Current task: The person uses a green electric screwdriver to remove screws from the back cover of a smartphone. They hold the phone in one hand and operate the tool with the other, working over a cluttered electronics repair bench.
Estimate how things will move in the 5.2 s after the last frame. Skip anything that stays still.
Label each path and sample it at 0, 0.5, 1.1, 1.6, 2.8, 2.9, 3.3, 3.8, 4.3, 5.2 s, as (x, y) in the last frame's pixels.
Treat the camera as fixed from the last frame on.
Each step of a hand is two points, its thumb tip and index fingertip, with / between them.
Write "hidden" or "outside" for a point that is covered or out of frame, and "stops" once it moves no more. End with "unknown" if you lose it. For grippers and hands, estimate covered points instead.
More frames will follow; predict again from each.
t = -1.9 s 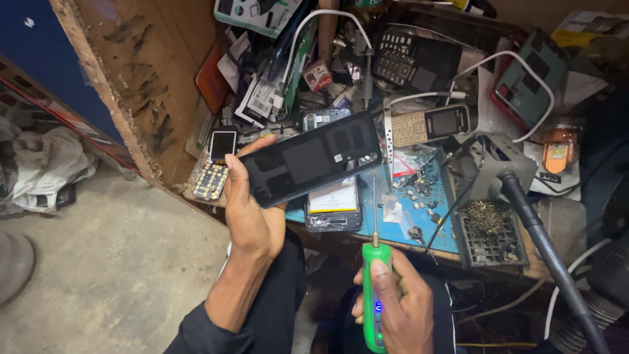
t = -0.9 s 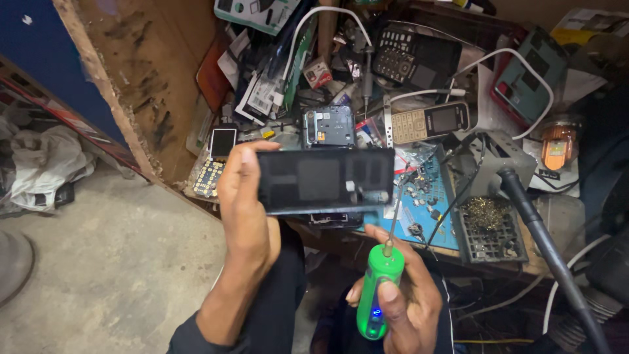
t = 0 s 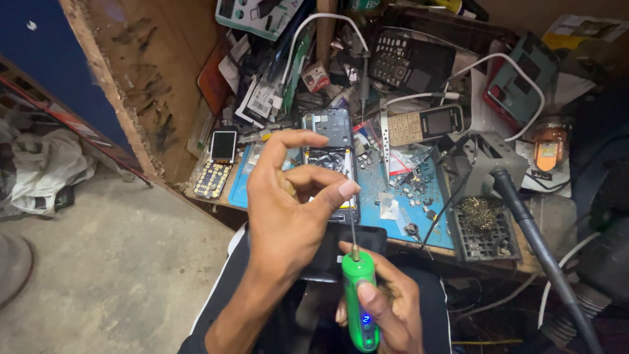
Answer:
black phone back cover: (324, 254) (324, 254) (324, 254) (324, 254) (334, 203) (306, 175) (279, 152) (282, 152) (281, 154) (286, 156)
green electric screwdriver: (361, 295) (362, 294) (367, 293) (375, 290) (389, 285) (385, 284) (356, 292) (355, 292) (350, 294) (344, 296)
left hand: (353, 187)/(322, 144) (351, 158)/(312, 135) (308, 42)/(281, 18) (271, 120)/(258, 103) (337, 221)/(341, 220) (307, 190)/(312, 185) (271, 165)/(284, 155) (272, 163)/(285, 151) (273, 166)/(289, 155) (276, 171)/(286, 155)
right hand: (364, 290)/(345, 249) (375, 281)/(339, 247) (389, 285)/(341, 250) (400, 279)/(355, 242) (420, 275)/(387, 227) (410, 273)/(384, 228) (355, 276)/(341, 244) (354, 267)/(337, 251) (348, 270)/(334, 251) (336, 273)/(325, 254)

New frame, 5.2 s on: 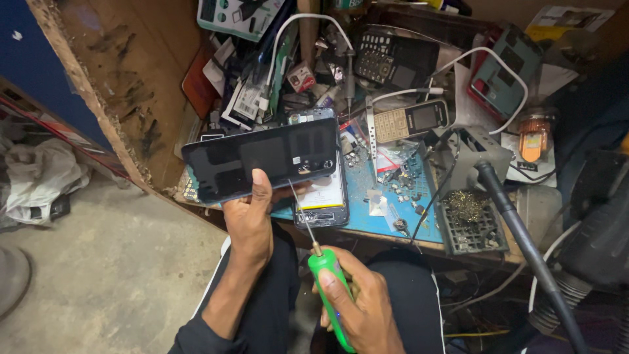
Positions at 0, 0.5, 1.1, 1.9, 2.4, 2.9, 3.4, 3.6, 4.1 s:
right hand: (324, 273)/(315, 254) (324, 271)/(315, 252) (322, 271)/(315, 251) (325, 271)/(319, 253) (321, 272)/(316, 251) (326, 269)/(322, 249) (327, 270)/(322, 249) (335, 266)/(329, 246) (338, 264)/(333, 244)

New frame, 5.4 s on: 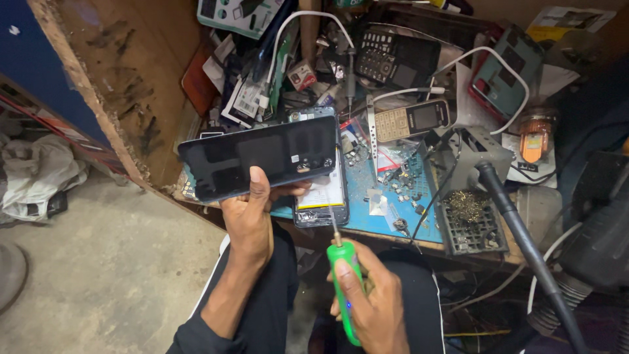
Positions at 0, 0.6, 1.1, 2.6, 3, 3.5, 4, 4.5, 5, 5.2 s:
black phone back cover: (258, 157) (254, 158) (254, 159) (262, 162) (263, 162) (256, 160) (253, 159) (288, 189) (316, 175) (308, 160)
green electric screwdriver: (346, 289) (346, 290) (346, 290) (334, 294) (334, 294) (340, 292) (352, 288) (357, 287) (348, 289) (347, 289)
left hand: (257, 172)/(281, 164) (255, 171)/(280, 166) (254, 171)/(279, 165) (259, 173)/(280, 166) (261, 174)/(281, 166) (257, 174)/(281, 169) (256, 172)/(280, 167) (283, 200)/(282, 172) (306, 214)/(317, 194) (299, 191)/(311, 173)
right hand: (338, 264)/(335, 244) (337, 266)/(334, 244) (338, 265)/(333, 245) (322, 274)/(320, 252) (320, 275)/(319, 252) (331, 269)/(328, 249) (345, 265)/(340, 242) (358, 283)/(356, 235) (350, 276)/(340, 230) (350, 275)/(341, 232)

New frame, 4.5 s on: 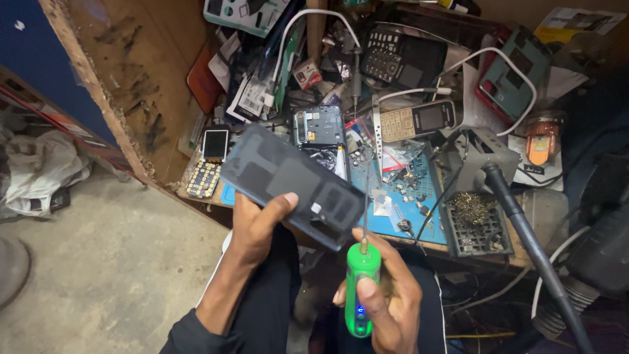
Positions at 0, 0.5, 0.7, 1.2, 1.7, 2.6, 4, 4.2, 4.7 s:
black phone back cover: (293, 187) (321, 173) (313, 158) (307, 151) (274, 124) (271, 119) stops
green electric screwdriver: (361, 286) (352, 288) (351, 288) (348, 288) (346, 290) (349, 289) (344, 294) stops
left hand: (287, 198)/(286, 170) (311, 212)/(322, 193) (304, 189)/(316, 171) (301, 187)/(309, 164) (287, 171)/(277, 133) (271, 164)/(277, 142) (253, 159)/(265, 146) stops
right hand: (362, 282)/(360, 234) (354, 275)/(344, 229) (355, 274)/(345, 231) (348, 273)/(337, 231) (343, 273)/(333, 237) (343, 267)/(332, 243) (332, 275)/(324, 251) (330, 277)/(324, 256) (327, 281)/(320, 254)

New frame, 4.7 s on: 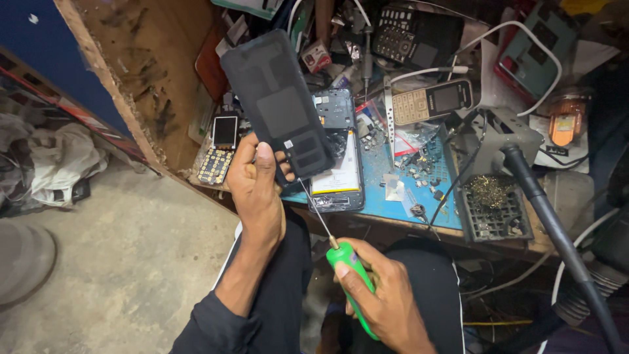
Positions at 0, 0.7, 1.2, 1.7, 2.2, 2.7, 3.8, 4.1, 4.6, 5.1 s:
right hand: (340, 269)/(334, 242) (337, 271)/(332, 243) (335, 272)/(330, 244) (332, 272)/(329, 244) (333, 273)/(329, 247) (332, 273)/(328, 248) stops

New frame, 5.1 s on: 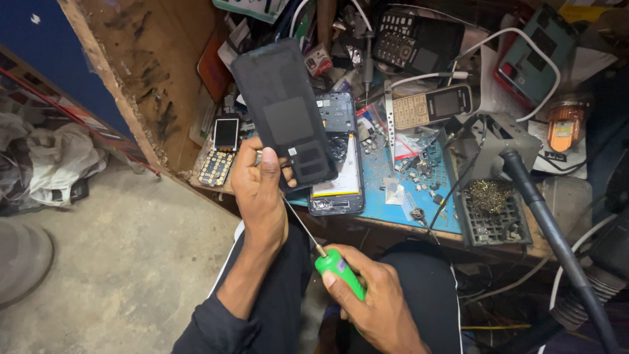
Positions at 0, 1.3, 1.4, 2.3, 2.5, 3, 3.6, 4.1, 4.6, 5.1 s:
black phone back cover: (284, 116) (387, 159) (389, 159) (403, 160) (403, 159) (406, 157) (418, 162) (411, 160) (319, 150) (336, 159)
green electric screwdriver: (343, 281) (387, 274) (385, 275) (388, 273) (389, 273) (388, 270) (402, 272) (397, 274) (370, 283) (364, 284)
left hand: (268, 151)/(276, 145) (357, 231)/(343, 168) (353, 225)/(345, 171) (343, 221)/(346, 182) (340, 221)/(335, 189) (328, 212)/(318, 203) (346, 239)/(347, 212) (338, 219)/(335, 195) (324, 188)/(297, 143) (327, 198)/(336, 194)
right hand: (327, 275)/(323, 249) (393, 275)/(389, 225) (385, 276)/(387, 227) (388, 268)/(394, 224) (388, 270)/(394, 224) (387, 270)/(394, 224) (404, 269)/(412, 223) (399, 275)/(406, 225) (364, 288)/(363, 234) (353, 287)/(352, 249)

